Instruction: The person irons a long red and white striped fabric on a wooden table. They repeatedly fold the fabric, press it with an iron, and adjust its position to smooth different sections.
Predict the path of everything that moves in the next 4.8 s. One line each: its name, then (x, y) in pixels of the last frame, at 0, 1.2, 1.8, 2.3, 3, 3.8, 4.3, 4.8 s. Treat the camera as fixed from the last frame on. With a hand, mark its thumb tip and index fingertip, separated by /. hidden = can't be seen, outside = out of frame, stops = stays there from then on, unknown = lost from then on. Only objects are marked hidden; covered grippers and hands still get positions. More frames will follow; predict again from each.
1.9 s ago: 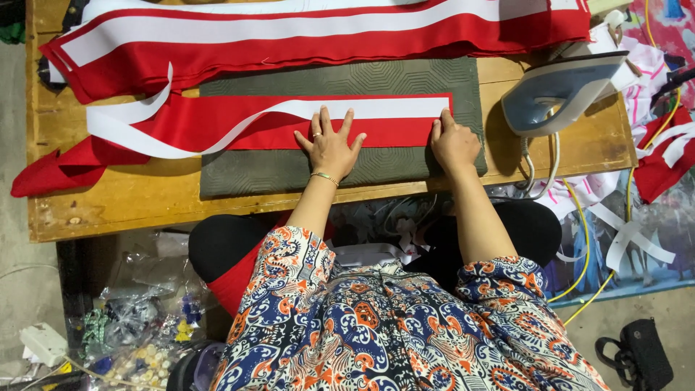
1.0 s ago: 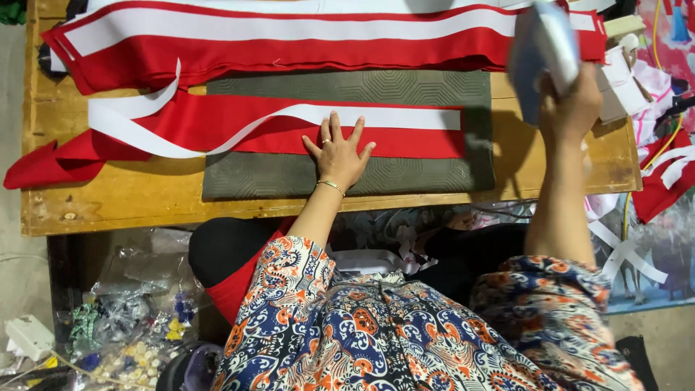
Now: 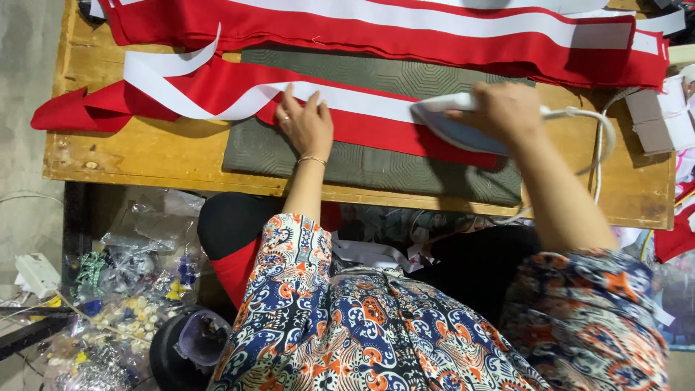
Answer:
blue and white electric iron: (469, 121) (490, 130) (382, 112) (377, 111) (445, 131) (402, 124) (480, 143) (331, 110)
long red fabric strip with white stripe: (271, 98) (275, 102) (263, 100) (264, 101) (265, 104) (268, 103) (262, 104) (257, 109)
left hand: (323, 106)/(316, 95) (293, 97)/(290, 82) (289, 97)/(286, 81) (284, 100)/(282, 81) (284, 101)/(283, 86) (287, 99)/(287, 86) (282, 98)/(282, 83) (266, 100)/(266, 88)
right hand: (450, 118)/(481, 105) (468, 125)/(509, 113) (358, 107)/(392, 92) (353, 106)/(386, 93) (421, 125)/(460, 113) (377, 117)/(414, 106) (464, 136)/(507, 125) (307, 105)/(337, 86)

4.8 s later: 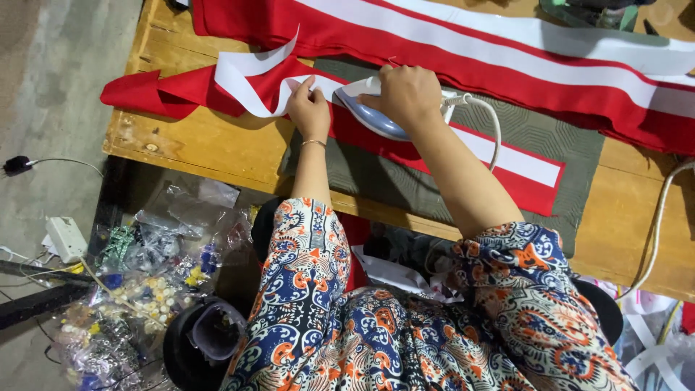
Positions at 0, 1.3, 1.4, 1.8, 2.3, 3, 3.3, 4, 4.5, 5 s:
blue and white electric iron: (382, 108) (557, 159) (565, 163) (492, 135) (385, 96) (379, 89) (381, 89) (560, 165) (411, 112) (429, 122)
long red fabric strip with white stripe: (304, 96) (326, 87) (323, 86) (311, 84) (312, 86) (317, 86) (321, 87) (324, 93) (309, 91) (332, 96)
left hand: (314, 88)/(316, 76) (326, 76)/(321, 66) (330, 76)/(319, 66) (329, 79)/(318, 63) (311, 82)/(316, 71) (309, 82)/(308, 71) (309, 83)/(310, 73) (325, 79)/(318, 70) (304, 86)/(306, 71) (332, 80)/(318, 68)
right hand: (358, 99)/(391, 85) (535, 155)/(579, 147) (549, 159)/(593, 149) (467, 130)/(508, 122) (357, 85)/(389, 75) (349, 75)/(381, 66) (352, 78)/(384, 69) (546, 159)/(593, 152) (387, 105)/(424, 93) (402, 113)/(435, 102)

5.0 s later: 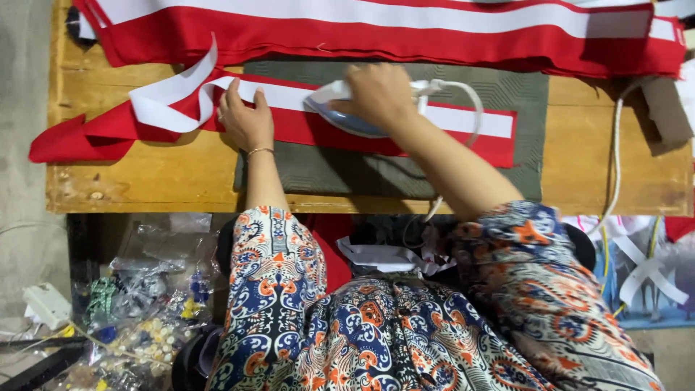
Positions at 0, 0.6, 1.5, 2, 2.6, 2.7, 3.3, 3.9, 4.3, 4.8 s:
blue and white electric iron: (358, 108) (484, 125) (323, 111) (307, 96) (313, 97) (313, 100) (495, 131) (411, 124) (327, 111) (509, 131)
long red fabric strip with white stripe: (261, 104) (256, 109) (242, 109) (241, 108) (242, 108) (243, 106) (264, 113) (253, 114) (258, 113) (262, 112)
left hand: (255, 89)/(237, 80) (241, 99)/(236, 86) (232, 98)/(230, 89) (229, 99)/(230, 90) (230, 101)/(230, 90) (231, 98)/(231, 89) (258, 97)/(247, 90) (242, 104)/(243, 92) (241, 103)/(242, 92) (248, 98)/(245, 92)
right hand: (330, 106)/(359, 87) (462, 121)/(506, 105) (295, 106)/(327, 84) (273, 94)/(308, 74) (278, 95)/(308, 75) (286, 99)/(315, 77) (474, 125)/(518, 116) (385, 124)/(425, 106) (295, 109)/(324, 89) (489, 128)/(532, 116)

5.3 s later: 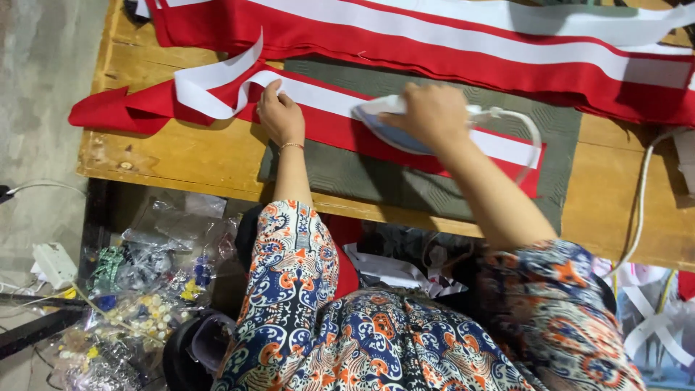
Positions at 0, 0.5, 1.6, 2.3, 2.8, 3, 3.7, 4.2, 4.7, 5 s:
blue and white electric iron: (404, 123) (344, 110) (512, 150) (375, 118) (377, 118) (448, 136) (455, 149) (350, 120) (493, 154) (551, 161)
long red fabric strip with white stripe: (288, 98) (283, 95) (300, 105) (291, 106) (287, 104) (294, 108) (288, 111) (288, 112) (299, 112) (311, 112)
left hand: (279, 94)/(280, 81) (265, 90)/(267, 79) (278, 86)/(280, 81) (272, 93)/(276, 83) (276, 89)/(277, 84) (279, 89)/(279, 85) (276, 92)/(277, 88) (273, 96)/(274, 93) (287, 95)/(280, 88) (338, 109)/(306, 91)
right hand: (377, 117)/(414, 109) (309, 105)/(342, 88) (488, 137)/(533, 134) (345, 112)/(379, 98) (349, 110)/(382, 96) (423, 126)/(463, 118) (431, 143)/(473, 131) (319, 110)/(350, 94) (467, 140)/(509, 137) (537, 148)/(573, 141)

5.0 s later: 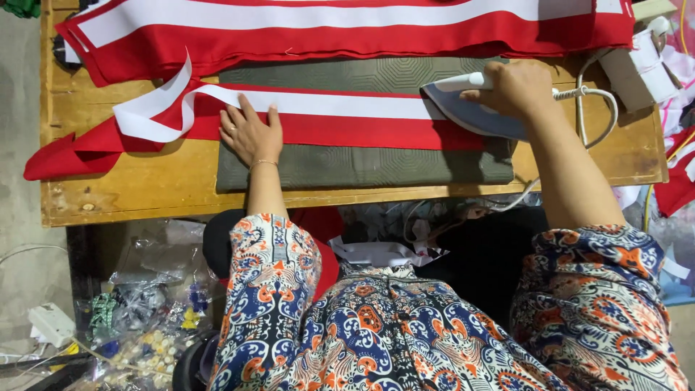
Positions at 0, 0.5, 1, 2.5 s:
blue and white electric iron: (478, 104) (583, 64) (592, 64) (581, 70)
long red fabric strip with white stripe: (248, 113) (261, 107) (261, 106) (307, 121)
left hand: (271, 104)/(238, 94) (271, 97)/(238, 88) (268, 97)/(243, 91) (282, 106)/(259, 92)
right hand: (463, 96)/(494, 81) (579, 90)/(605, 73) (575, 89)/(608, 74) (493, 116)/(491, 110)

